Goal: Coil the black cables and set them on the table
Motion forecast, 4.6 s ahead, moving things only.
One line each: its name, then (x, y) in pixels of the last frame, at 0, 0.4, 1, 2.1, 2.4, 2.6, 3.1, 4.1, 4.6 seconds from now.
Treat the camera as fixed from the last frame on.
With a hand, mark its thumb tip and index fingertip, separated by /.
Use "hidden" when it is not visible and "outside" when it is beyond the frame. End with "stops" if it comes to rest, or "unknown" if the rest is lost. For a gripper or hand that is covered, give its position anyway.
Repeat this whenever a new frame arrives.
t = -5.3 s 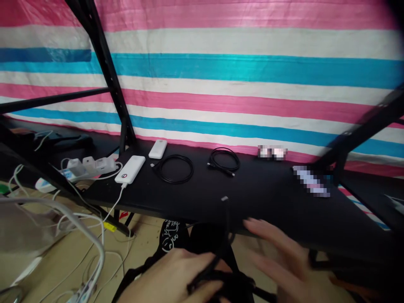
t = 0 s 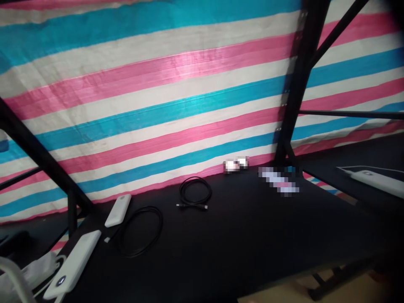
black cable with silver plugs: hidden (198, 232) (193, 199) (197, 202) (196, 203) (200, 200) (193, 202) (183, 204) (184, 205)

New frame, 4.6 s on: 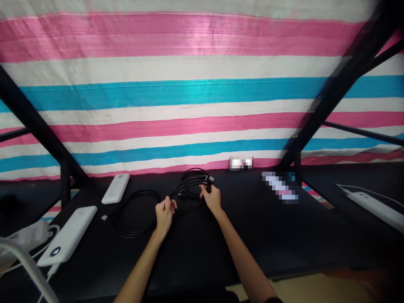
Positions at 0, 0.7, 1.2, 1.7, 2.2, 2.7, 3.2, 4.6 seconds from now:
black cable with silver plugs: (188, 196) (194, 196) (195, 195) (196, 190) (191, 192) (189, 192) (201, 180) (196, 183)
left hand: (168, 196)/(176, 210) (179, 199)/(173, 217) (182, 199)/(182, 210) (184, 201)/(183, 202) (174, 192)/(176, 199) (169, 191)/(175, 196) (182, 197)/(186, 200) (164, 207)/(159, 195)
right hand: (202, 185)/(201, 186) (203, 188)/(205, 175) (208, 182)/(209, 185) (212, 184)/(213, 187) (206, 188)/(209, 196) (201, 192)/(201, 196) (212, 183)/(210, 182) (213, 182)/(215, 176)

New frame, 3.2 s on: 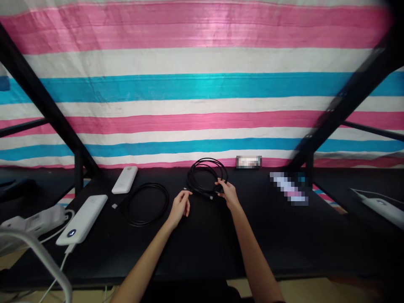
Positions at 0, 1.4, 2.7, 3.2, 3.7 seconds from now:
thick black coiled cable: (146, 204) (144, 209) (177, 227) (178, 251) (182, 263)
left hand: (189, 192)/(192, 195) (171, 200)/(166, 188) unknown
right hand: (219, 180)/(217, 179) (220, 179)/(222, 173) (183, 208)/(186, 205) (187, 213)/(192, 214) (203, 227)/(208, 236)

